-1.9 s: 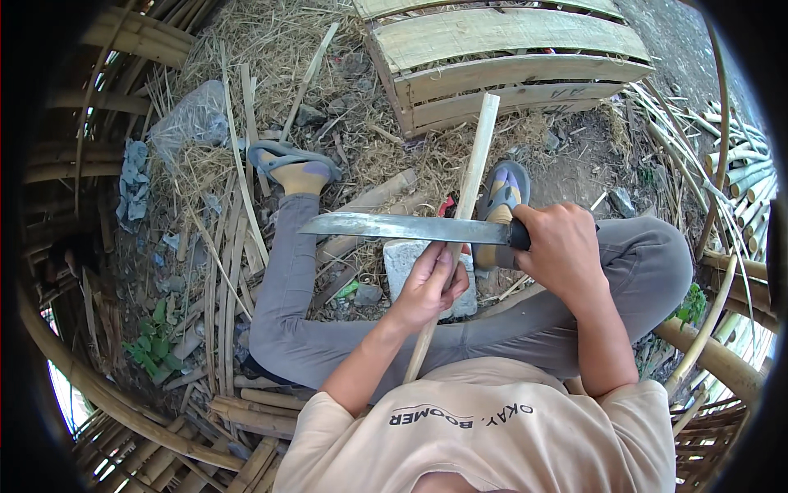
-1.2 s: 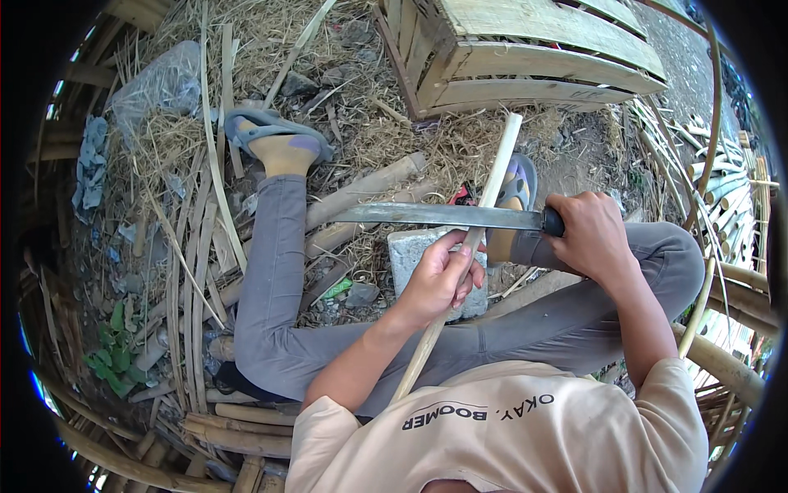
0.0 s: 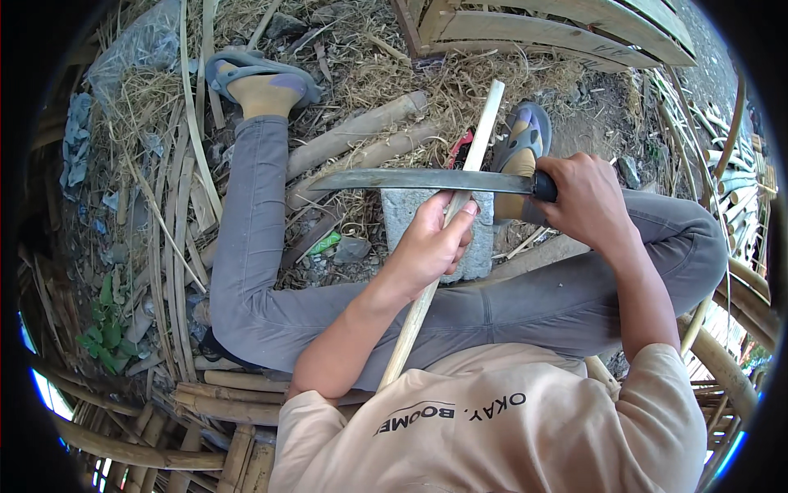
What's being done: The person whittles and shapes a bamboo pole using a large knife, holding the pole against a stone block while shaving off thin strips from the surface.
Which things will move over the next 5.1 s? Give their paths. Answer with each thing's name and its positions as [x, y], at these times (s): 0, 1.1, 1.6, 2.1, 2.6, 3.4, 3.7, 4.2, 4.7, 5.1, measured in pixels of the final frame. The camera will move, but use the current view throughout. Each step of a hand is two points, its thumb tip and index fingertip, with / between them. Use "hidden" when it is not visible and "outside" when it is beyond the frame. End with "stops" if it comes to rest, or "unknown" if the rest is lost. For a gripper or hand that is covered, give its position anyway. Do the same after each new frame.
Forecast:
large knife with black handle: [433, 180] [413, 162] [405, 157] [432, 84] [408, 120] [415, 144] [412, 132] [404, 165] [405, 142] [438, 83]
pale flat bamboo strip: [449, 227] [454, 210] [453, 212] [466, 217] [467, 213] [467, 224] [461, 223] [465, 223] [462, 223] [469, 224]
left hand: [476, 203]/[480, 211] [484, 210]/[477, 206] [484, 209]/[480, 198] [496, 233]/[490, 215] [493, 234]/[485, 223] [495, 233]/[486, 224] [491, 229]/[481, 222] [494, 231]/[484, 222] [491, 229]/[480, 221] [499, 237]/[488, 224]
right hand: [543, 197]/[551, 181] [524, 194]/[536, 177] [519, 192]/[534, 172] [539, 147]/[551, 137] [539, 158]/[546, 144] [538, 173]/[540, 154] [526, 172]/[538, 163] [531, 180]/[530, 160] [522, 175]/[533, 163] [543, 150]/[550, 134]

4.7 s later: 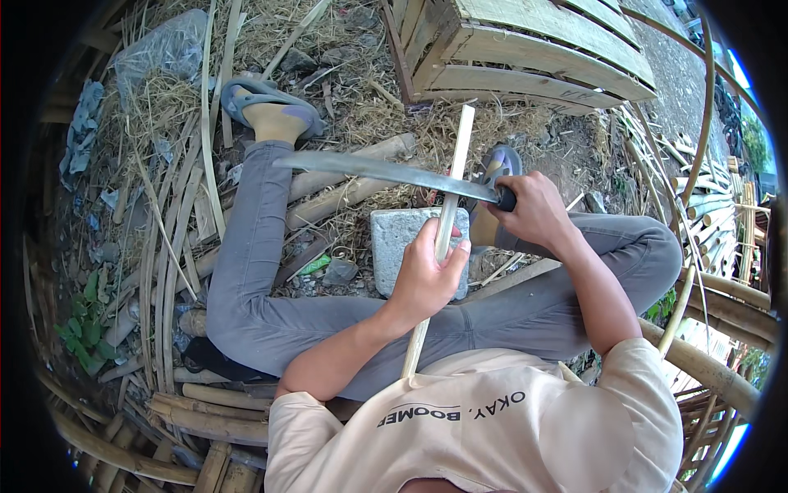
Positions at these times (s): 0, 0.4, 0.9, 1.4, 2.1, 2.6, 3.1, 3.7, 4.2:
large knife with black handle: [396, 174] [426, 126] [391, 185] [396, 186] [398, 185] [420, 138] [403, 170] [395, 198] [449, 119]
right hand: [492, 202]/[502, 193] [510, 182]/[517, 168] [487, 213]/[494, 197] [488, 214]/[495, 197] [487, 211]/[495, 198] [499, 193]/[511, 187] [508, 200]/[511, 189] [503, 209]/[500, 192] [523, 173]/[533, 166]

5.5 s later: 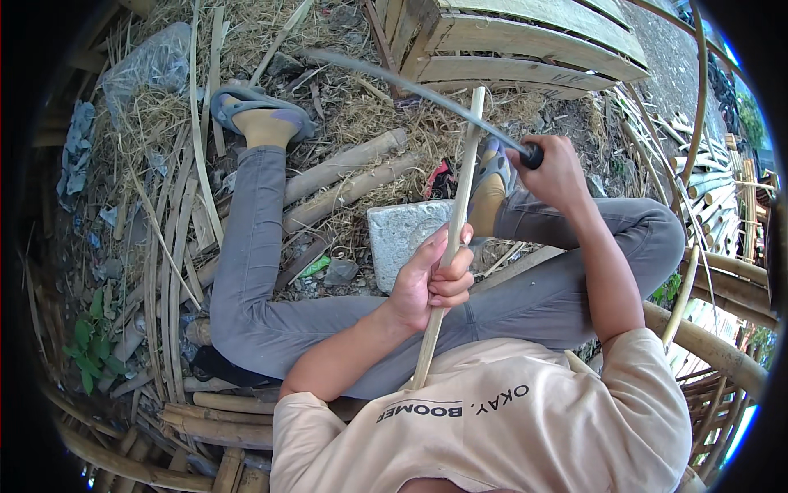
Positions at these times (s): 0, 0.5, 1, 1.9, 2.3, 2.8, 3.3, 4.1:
large knife with black handle: [428, 94] [425, 77] [437, 73] [396, 119] [390, 129] [388, 132] [372, 152] [412, 98]
pale flat bamboo strip: [454, 237] [375, 199] [317, 204] [326, 199] [337, 204] [352, 205] [332, 195] [372, 195]
left hand: [438, 229]/[464, 239] [366, 181]/[388, 179] [269, 160]/[274, 147] [282, 164]/[307, 169] [283, 162]/[308, 169] [296, 166]/[315, 173] [291, 174]/[312, 177] [363, 179]/[342, 199]
right hand: [511, 161]/[518, 151] [500, 167]/[514, 165] [498, 167]/[514, 171] [478, 189]/[501, 191] [474, 194]/[496, 193] [457, 233]/[475, 220] [456, 266]/[466, 241] [511, 222]/[522, 198]

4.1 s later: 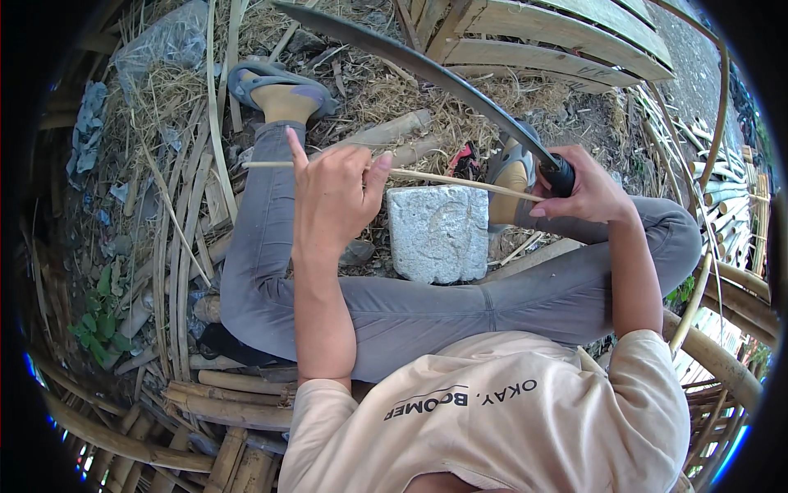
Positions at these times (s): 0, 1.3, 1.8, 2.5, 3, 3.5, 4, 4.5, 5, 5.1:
large knife with black handle: [441, 78] [428, 81] [411, 135] [420, 133] [402, 153] [403, 152] [424, 115] [402, 129] [415, 122] [427, 102]
pale flat bamboo strip: [396, 173] [463, 154] [464, 185] [449, 182] [449, 181] [450, 185] stops
left hand: [387, 156]/[365, 176] [435, 174]/[446, 206] [451, 197]/[459, 220] [439, 197]/[451, 217] [439, 199]/[452, 222] stops
right hand: [536, 209]/[548, 186] [536, 164]/[555, 164] [516, 187]/[531, 171] [501, 178]/[519, 165] [498, 175]/[514, 168] [514, 162]/[514, 148] [533, 135]/[531, 123] [511, 147]/[514, 138] [526, 137]/[524, 125] [534, 127]/[533, 114]

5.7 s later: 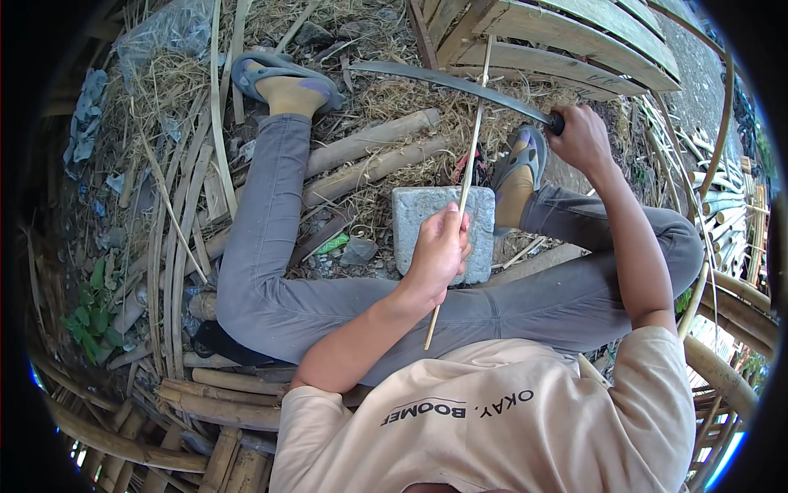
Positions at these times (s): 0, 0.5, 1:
large knife with black handle: [461, 84] [467, 79] [456, 126]
pale flat bamboo strip: [464, 194] [471, 195] [514, 211]
left hand: [453, 203]/[469, 226] [459, 209]/[471, 235] [485, 243]/[488, 268]
right hand: [553, 128]/[553, 119] [558, 125]/[557, 113] [567, 146]/[568, 135]

